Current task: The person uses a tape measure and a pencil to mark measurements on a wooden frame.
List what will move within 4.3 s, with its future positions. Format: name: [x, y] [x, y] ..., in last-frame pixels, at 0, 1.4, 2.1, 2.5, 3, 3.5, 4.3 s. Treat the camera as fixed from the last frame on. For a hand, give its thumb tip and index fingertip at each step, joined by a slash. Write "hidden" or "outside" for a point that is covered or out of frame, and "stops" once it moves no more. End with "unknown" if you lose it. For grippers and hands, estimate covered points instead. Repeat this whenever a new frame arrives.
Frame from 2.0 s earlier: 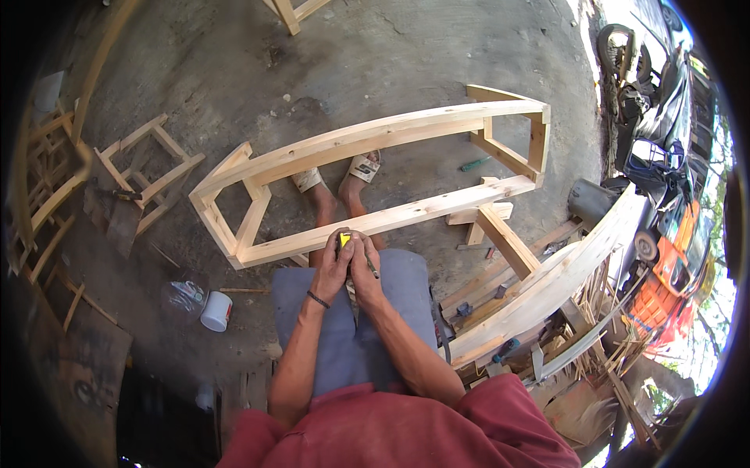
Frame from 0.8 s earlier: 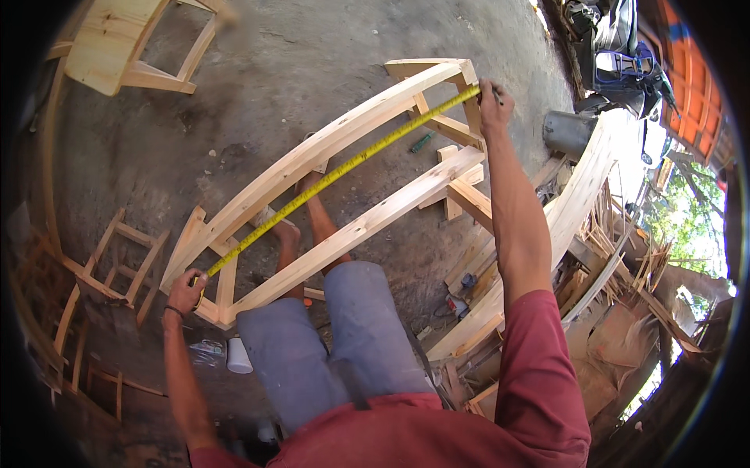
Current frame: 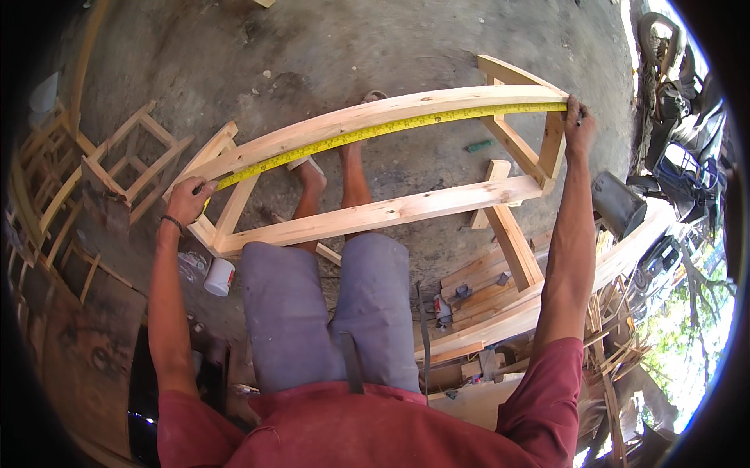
yellow and black tape measure: [202, 193] [199, 180] [200, 175] [203, 174] [202, 177] [202, 169] [203, 170]
dark green pencil: [579, 116] [587, 123] [478, 265] [284, 371] [282, 415] [273, 440] [375, 214]
left hand: [213, 185]/[206, 189] [215, 167]/[201, 178] [217, 165]/[203, 175] stops
right hand: [569, 98]/[570, 104] [577, 100]/[573, 104] [499, 226]/[461, 205] [290, 389]/[258, 369] [305, 433]/[268, 421] outside/[277, 464] [386, 203]/[349, 173]

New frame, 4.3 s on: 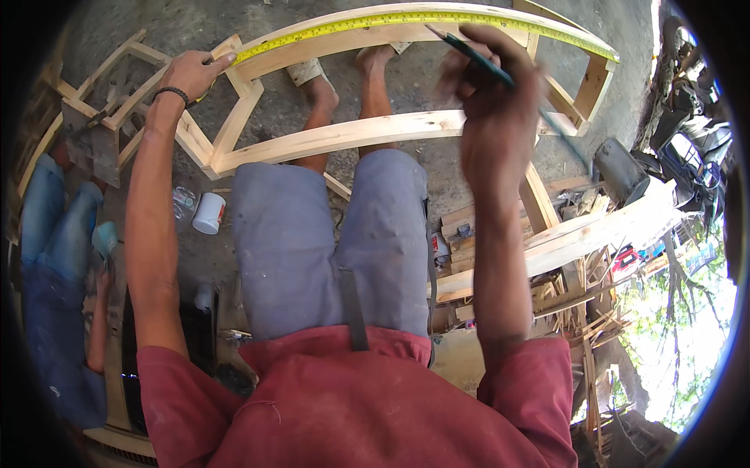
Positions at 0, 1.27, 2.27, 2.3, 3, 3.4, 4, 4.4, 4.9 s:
yellow and black tape measure: [209, 68] [209, 66] [207, 66] [208, 67] [231, 144] [245, 226] [251, 270] [282, 227] [351, 189]
dark green pencil: [506, 80] [471, 9] [471, 9] [471, 9] [504, 124] [461, 200] [324, 247] [294, 225] [370, 187]
left hand: [232, 56]/[208, 72] [234, 59]/[209, 65] [233, 60]/[209, 66] [233, 60]/[209, 66] [254, 137]/[238, 141] [261, 219]/[252, 215] [249, 261]/[248, 256] [268, 214]/[279, 207] [228, 140]/[241, 133]
right hand: [536, 63]/[469, 32] [426, 8]/[427, 7] [427, 8]/[427, 7] [427, 8]/[428, 7] [513, 108]/[512, 107] [477, 170]/[465, 160] [313, 223]/[317, 210] [281, 226]/[282, 207] [341, 184]/[345, 178]

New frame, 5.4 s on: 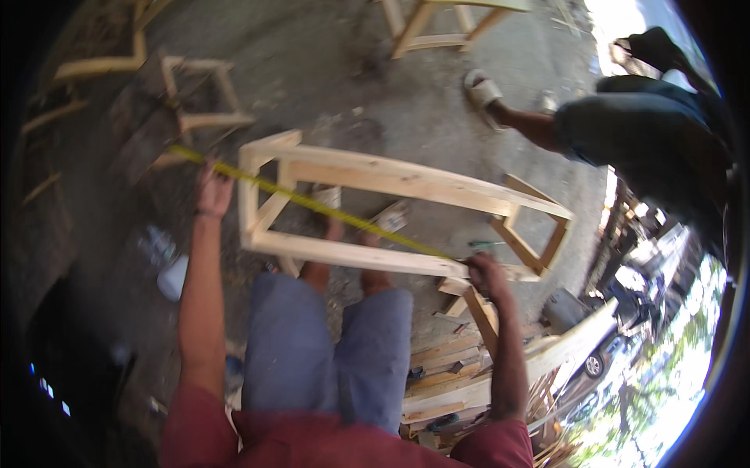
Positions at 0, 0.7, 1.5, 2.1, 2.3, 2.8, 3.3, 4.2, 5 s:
yellow and black tape measure: [475, 267] [537, 224] [537, 206] stops
dark green pencil: [470, 265] [545, 217] [537, 220] [535, 219] [535, 219] [533, 218] stops
left hand: [209, 157]/[218, 149] [236, 147]/[236, 143] [223, 147]/[220, 141] [221, 144]/[219, 138] [223, 143]/[220, 137] stops
right hand: [476, 267]/[472, 265] [540, 227]/[542, 228] [536, 208]/[535, 203] [534, 205]/[535, 199] stops

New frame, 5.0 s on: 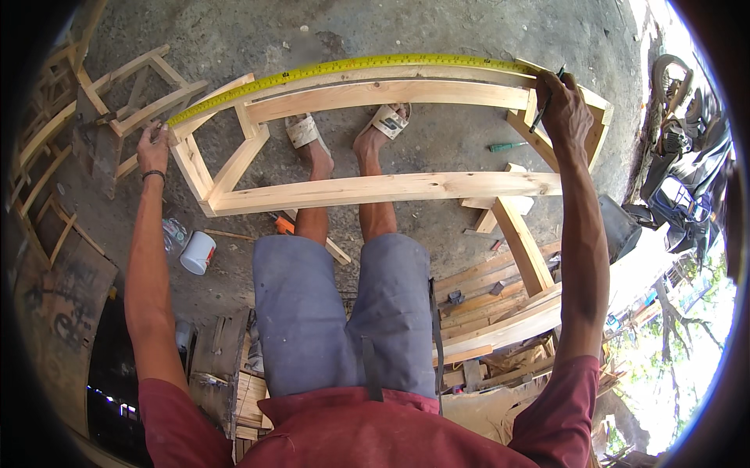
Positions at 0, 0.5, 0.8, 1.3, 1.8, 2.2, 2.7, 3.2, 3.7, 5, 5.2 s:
yellow and black tape measure: [545, 84] [545, 83] [549, 84] [540, 179] [462, 363] [362, 414] [337, 380] [272, 358] [206, 237] [211, 128] [207, 128]
dark green pencil: [546, 102] [549, 101] [555, 103] [547, 186] [465, 344] [389, 407] [437, 366] [474, 329] [540, 189] [548, 125] [549, 127]
left hand: [165, 126]/[159, 122] [167, 124]/[158, 122] [169, 122]/[161, 119] [156, 146]/[155, 138] [92, 224]/[97, 221] [284, 412]/[310, 385] [366, 363]/[366, 359] [306, 342]/[298, 339] [230, 224]/[229, 225] [243, 107]/[231, 122] [243, 108]/[231, 122]
right hand: [541, 81]/[544, 76] [544, 84]/[544, 82] [549, 85]/[545, 84] [535, 168]/[529, 155] [439, 354]/[437, 341] [352, 413]/[345, 395] [362, 379]/[343, 367] [479, 321]/[462, 305] [531, 148]/[518, 151] [540, 90]/[528, 95] [541, 90]/[530, 94]

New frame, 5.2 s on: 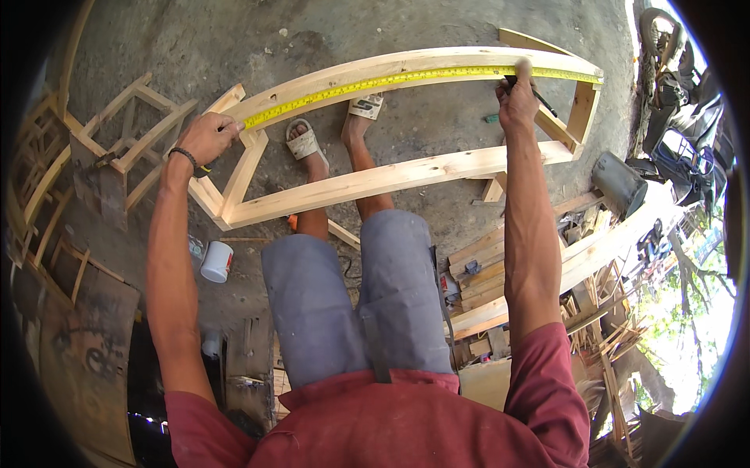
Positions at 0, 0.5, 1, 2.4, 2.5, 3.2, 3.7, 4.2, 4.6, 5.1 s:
right hand: [526, 63]/[516, 68] [525, 63]/[517, 69] [526, 63]/[516, 68] [524, 63]/[514, 69] [524, 64]/[513, 68] [524, 63]/[514, 69] [523, 63]/[515, 70] [523, 63]/[514, 69] [524, 63]/[513, 69] [547, 75]/[525, 78]

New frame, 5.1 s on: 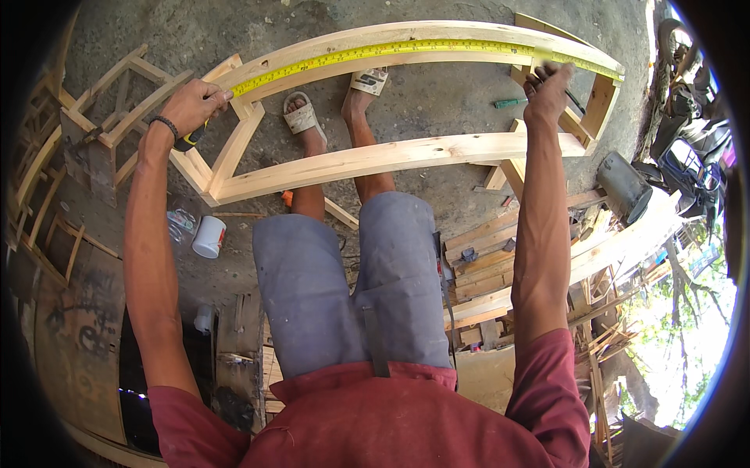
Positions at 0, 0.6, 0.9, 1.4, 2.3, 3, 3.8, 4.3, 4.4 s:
dark green pencil: [570, 96] [562, 110] [562, 228] [321, 442] [378, 228] [482, 46] stops
right hand: [567, 64]/[543, 64] [562, 75]/[544, 69] [571, 164]/[529, 149] outside/[213, 448] [346, 152]/[288, 146] [425, 42]/[427, 35] stops

